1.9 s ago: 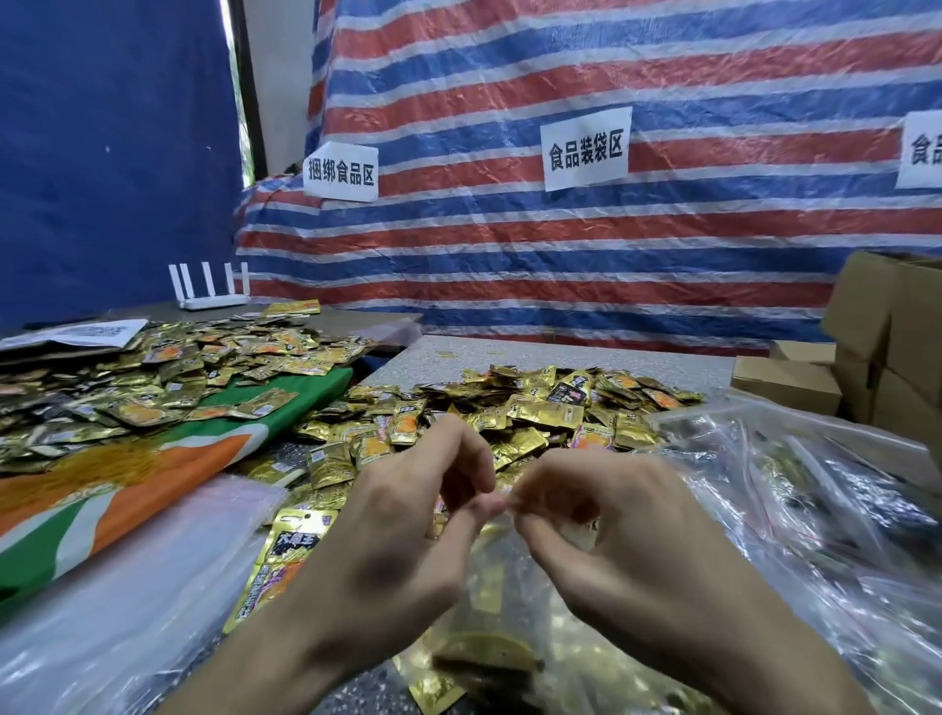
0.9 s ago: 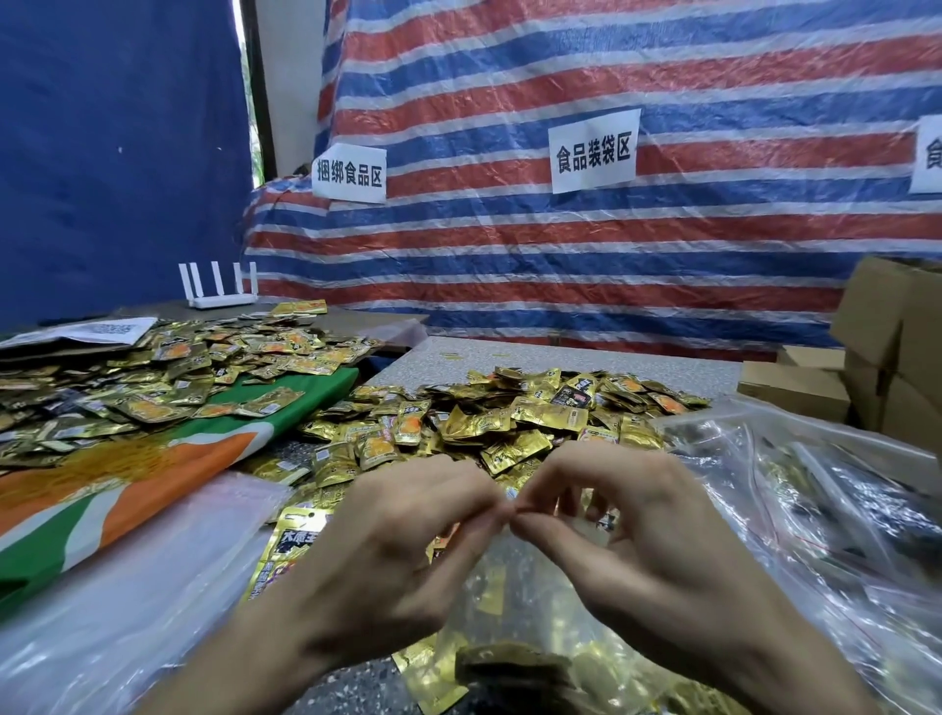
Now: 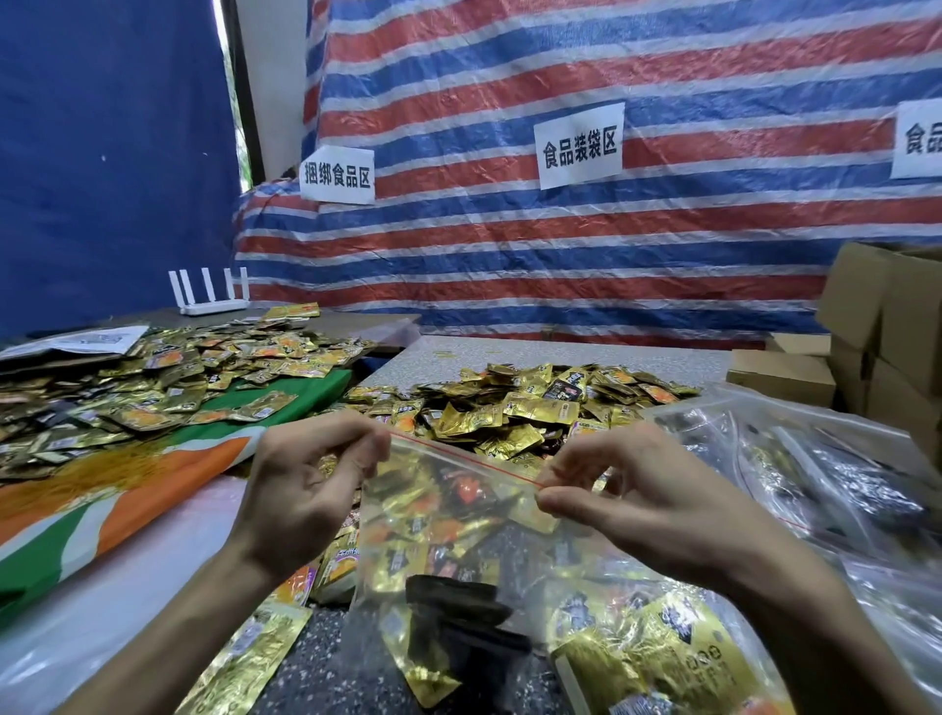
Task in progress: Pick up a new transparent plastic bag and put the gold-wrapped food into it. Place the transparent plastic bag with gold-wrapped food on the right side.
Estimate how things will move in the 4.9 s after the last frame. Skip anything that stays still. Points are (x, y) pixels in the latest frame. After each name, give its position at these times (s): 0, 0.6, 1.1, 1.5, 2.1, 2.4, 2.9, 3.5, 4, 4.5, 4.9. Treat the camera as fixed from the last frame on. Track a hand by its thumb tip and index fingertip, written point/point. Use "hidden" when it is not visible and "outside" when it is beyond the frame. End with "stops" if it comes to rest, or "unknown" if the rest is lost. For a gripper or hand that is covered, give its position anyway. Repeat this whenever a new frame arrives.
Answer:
clear zip bag with food packets: (453, 568) (447, 561) (656, 600) (831, 252) (746, 439) (766, 420) stops
clear zip bag with red seal: hidden hidden hidden hidden hidden hidden (142, 588) (393, 452) (527, 465) (533, 457) (514, 458)
left hand: (387, 433)/(387, 463) (372, 412)/(381, 438) (583, 415)/(589, 450) (701, 191)/(734, 195) (673, 454)/(678, 422) (448, 487)/(452, 473) (209, 565)/(205, 576) (431, 419)/(417, 426) (567, 456)/(563, 454) (512, 412)/(508, 441) (475, 371)/(483, 410)
right hand: (528, 499)/(536, 508) (569, 535)/(601, 561) (789, 548)/(844, 597) outside (813, 423)/(838, 416) (556, 447)/(563, 436) (476, 474)/(480, 476) (524, 427)/(519, 430) (560, 423)/(563, 446) (579, 441)/(599, 419) (554, 444)/(557, 460)

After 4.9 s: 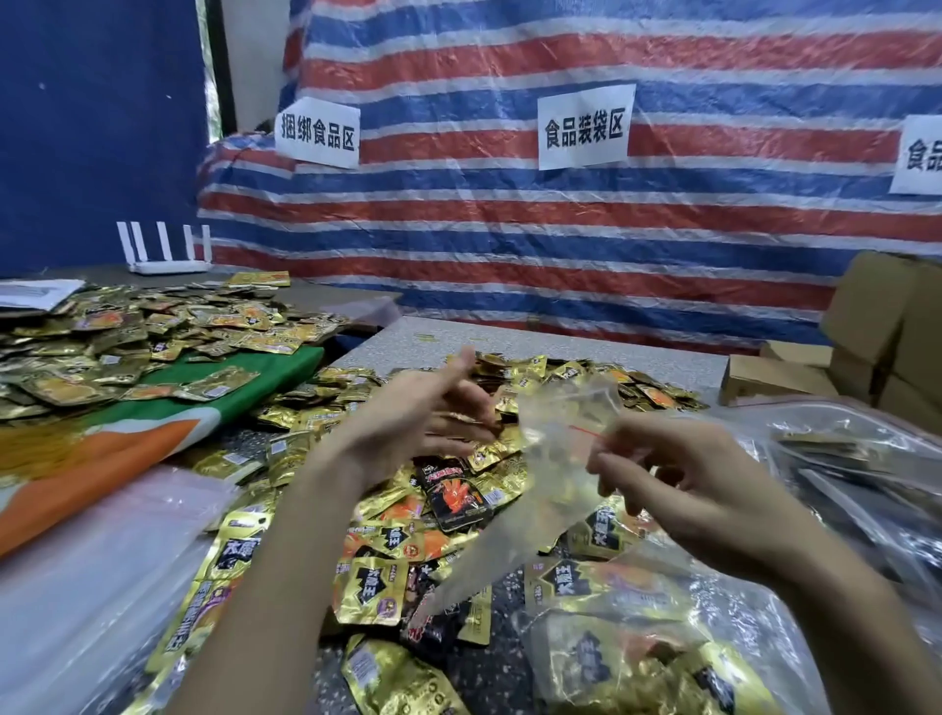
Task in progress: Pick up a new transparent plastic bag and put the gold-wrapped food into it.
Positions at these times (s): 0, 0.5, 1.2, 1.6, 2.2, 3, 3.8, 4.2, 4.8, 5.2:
clear zip bag with red seal: (537, 479) (536, 522) (548, 544) (553, 547) (548, 505) (518, 488) (520, 485) (514, 497) (545, 528) (531, 539)
gold food packet bundle: hidden hidden (461, 357) (485, 398) (531, 425) (520, 560) (522, 563) (519, 569) (537, 604) (507, 606)
gold food packet with orange picture: hidden hidden hidden hidden hidden hidden (384, 374) (446, 321) (541, 520) (507, 529)
left hand: (485, 363)/(489, 409) (357, 481)/(376, 444) (385, 282)/(405, 300) (441, 308)/(443, 333) (574, 394)/(527, 384) (365, 466)/(387, 426) (340, 330)/(353, 338) (386, 236)/(408, 254) (600, 403)/(551, 455) (504, 419)/(498, 424)
right hand: (592, 464)/(594, 485) (579, 483)/(584, 503) (585, 499)/(584, 516) (578, 521)/(560, 531) (551, 473)/(543, 471) (563, 449)/(555, 450) (568, 450)/(559, 454) (554, 462)/(547, 465) (564, 438)/(572, 456) (575, 461)/(599, 475)

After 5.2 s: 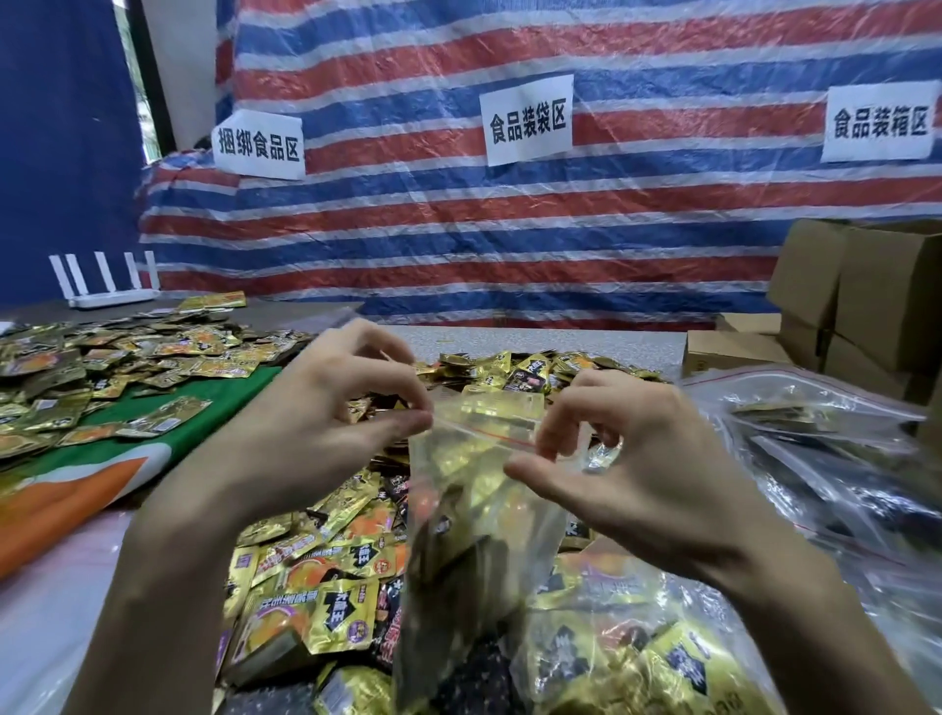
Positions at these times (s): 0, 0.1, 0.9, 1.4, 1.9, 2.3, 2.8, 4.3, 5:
clear zip bag with red seal: (478, 545) (449, 544) (384, 553) (189, 587) (48, 635) hidden (8, 656) (231, 584) (306, 579)
gold food packet bundle: (456, 619) (427, 615) (436, 631) (416, 641) (393, 648) (387, 646) (384, 626) (389, 619) (406, 627)
gold food packet with orange picture: (453, 538) (424, 533) (402, 549) (392, 548) (377, 555) (376, 558) (376, 540) (381, 528) (481, 558)
left hand: (440, 424)/(440, 429) (415, 417)/(426, 414) (355, 431)/(349, 436) (370, 419)/(362, 430) (363, 426)/(362, 429) (381, 427)/(375, 443) (359, 410)/(366, 424) (337, 396)/(331, 409) (467, 412)/(470, 420)
right hand: (513, 460)/(545, 469) (525, 491)/(562, 488) (567, 449)/(544, 429) (515, 431)/(519, 376) (362, 424)/(361, 421) (366, 422)/(373, 428) (452, 434)/(467, 444) (634, 519)/(681, 553) (497, 474)/(500, 481)

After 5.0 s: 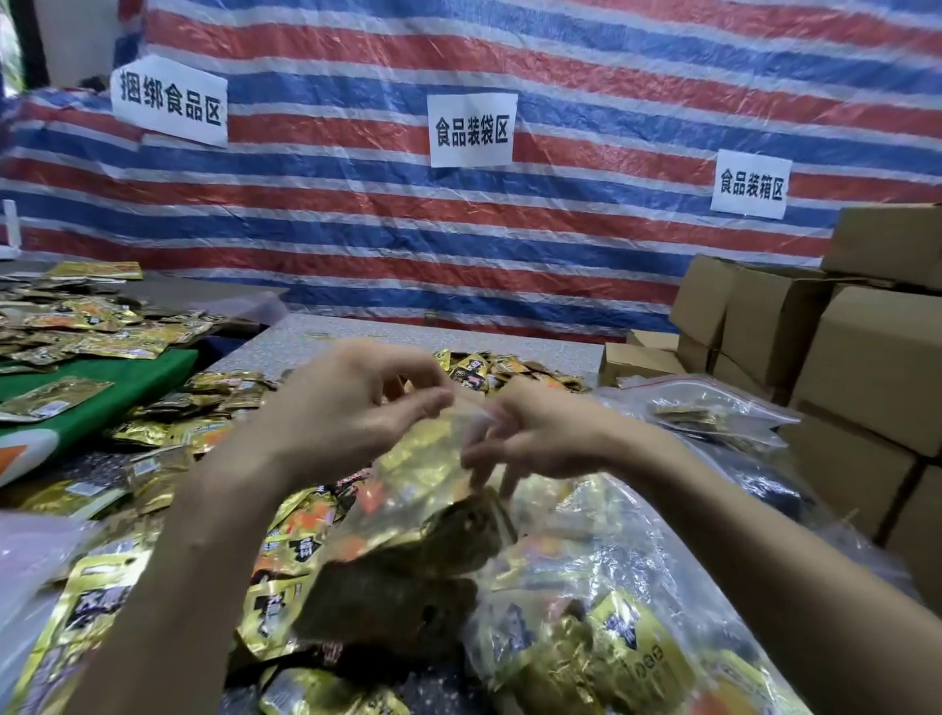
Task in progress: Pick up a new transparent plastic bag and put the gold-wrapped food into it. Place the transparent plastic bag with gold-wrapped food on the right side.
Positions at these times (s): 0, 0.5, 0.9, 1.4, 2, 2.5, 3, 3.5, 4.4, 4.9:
clear zip bag with red seal: (412, 523) (589, 343) (719, 405) stops
clear zip bag with red seal: hidden hidden hidden hidden outside outside (468, 407) (509, 481) (474, 436) (489, 486)
black and orange food packet: hidden hidden hidden (382, 499) (382, 499) (382, 499) (382, 499) (382, 499) (382, 499) (353, 456)
left hand: (456, 398)/(454, 406) (498, 423)/(499, 389) (505, 414)/(500, 382) (438, 367)/(442, 369) outside (1, 432)/outside (556, 463)/(537, 462) (513, 391)/(510, 428) (397, 434)/(393, 415) (372, 499)/(404, 486)
right hand: (466, 461)/(467, 468) (620, 320)/(600, 308) (589, 376)/(585, 371) (476, 420)/(470, 426) (482, 458)/(471, 461) (470, 456)/(457, 455) (548, 369)/(525, 420) (533, 418)/(524, 448) (543, 394)/(516, 410) (533, 430)/(528, 459)

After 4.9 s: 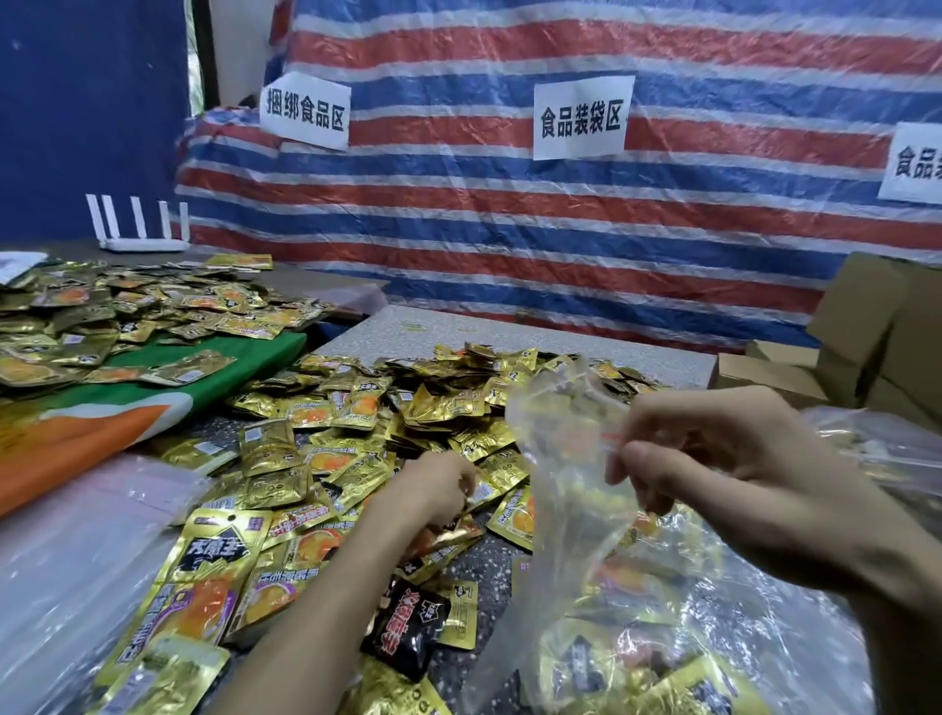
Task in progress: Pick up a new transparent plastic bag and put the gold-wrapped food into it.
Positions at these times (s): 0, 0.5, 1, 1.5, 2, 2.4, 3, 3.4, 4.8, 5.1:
clear zip bag with red seal: (559, 509) (575, 511) (545, 516) (554, 509) (564, 486) (561, 483) (565, 490) (559, 495) (497, 543) (509, 555)
black and orange food packet: (424, 450) (401, 404) (486, 326) (532, 404) (554, 537) (553, 535) (563, 546) (564, 544) (466, 594) (513, 605)
gold food packet: (497, 476) (497, 476) (497, 476) (497, 476) (497, 476) (490, 488) (461, 326) (452, 241) (600, 644) (615, 650)
left hand: (443, 494)/(477, 486) (423, 385)/(414, 374) (444, 275)/(420, 213) (548, 395)/(534, 352) (503, 407)/(479, 394) (497, 495)/(488, 479) (401, 302)/(395, 294) (363, 170)/(371, 180) (499, 423)/(488, 428) (492, 436)/(458, 447)
right hand: (618, 451)/(609, 484) (655, 487)/(609, 499) (583, 483)/(567, 503) (567, 453)/(557, 461) (621, 411)/(600, 414) (613, 418)/(594, 428) (615, 421)/(602, 430) (601, 429)/(586, 432) (614, 485)/(616, 484) (632, 482)/(625, 484)

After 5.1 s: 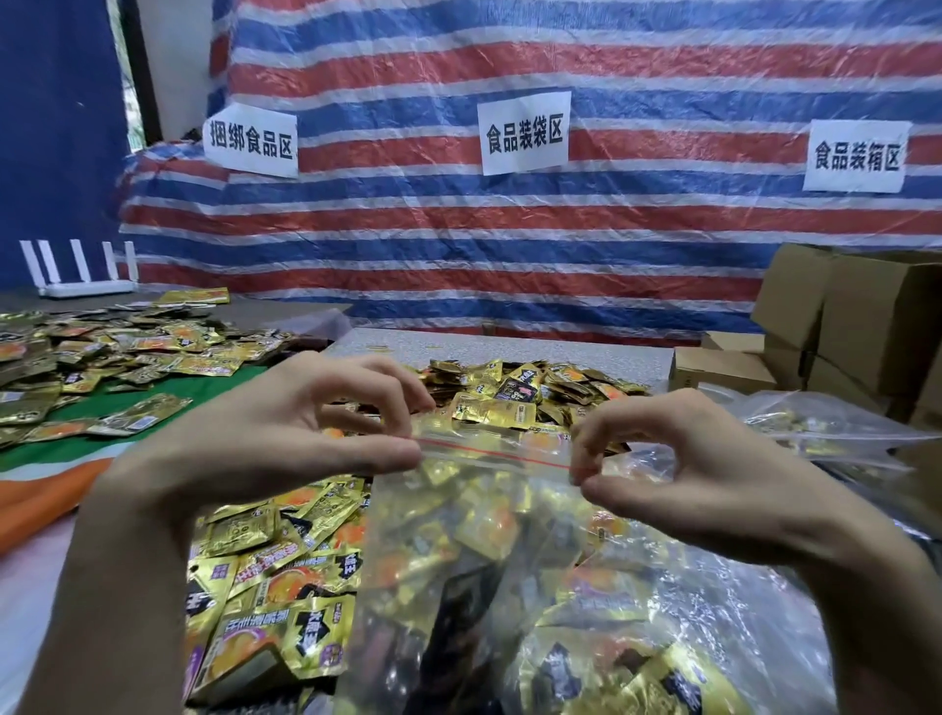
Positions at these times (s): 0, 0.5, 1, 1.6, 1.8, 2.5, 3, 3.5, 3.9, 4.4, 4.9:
clear zip bag with red seal: (464, 575) (433, 565) (434, 563) (402, 564) (390, 572) (375, 556) (381, 551) (402, 555) (412, 551) (421, 555) (539, 357)
black and orange food packet: (459, 627) (421, 617) (426, 616) (407, 617) (405, 618) (387, 601) (383, 606) (390, 610) (396, 609) (427, 612) (502, 412)
gold food packet: (478, 671) (445, 671) (402, 674) hidden hidden hidden hidden hidden hidden hidden (472, 493)
left hand: (436, 459)/(405, 473) (369, 457)/(392, 424) (351, 442)/(357, 422) (378, 433)/(359, 397) (377, 428)/(346, 394) (373, 396)/(385, 423) (372, 408)/(380, 429) (363, 410)/(369, 437) (377, 402)/(368, 433) (412, 406)/(426, 431) (492, 373)/(485, 310)
right hand: (580, 487)/(572, 490) (572, 505)/(566, 500) (549, 465)/(531, 432) (388, 458)/(409, 409) (368, 445)/(379, 447) (385, 420)/(386, 427) (460, 468)/(463, 477) (531, 498)/(540, 511) (567, 517)/(584, 537) (493, 613)/(507, 459) (573, 391)/(556, 392)

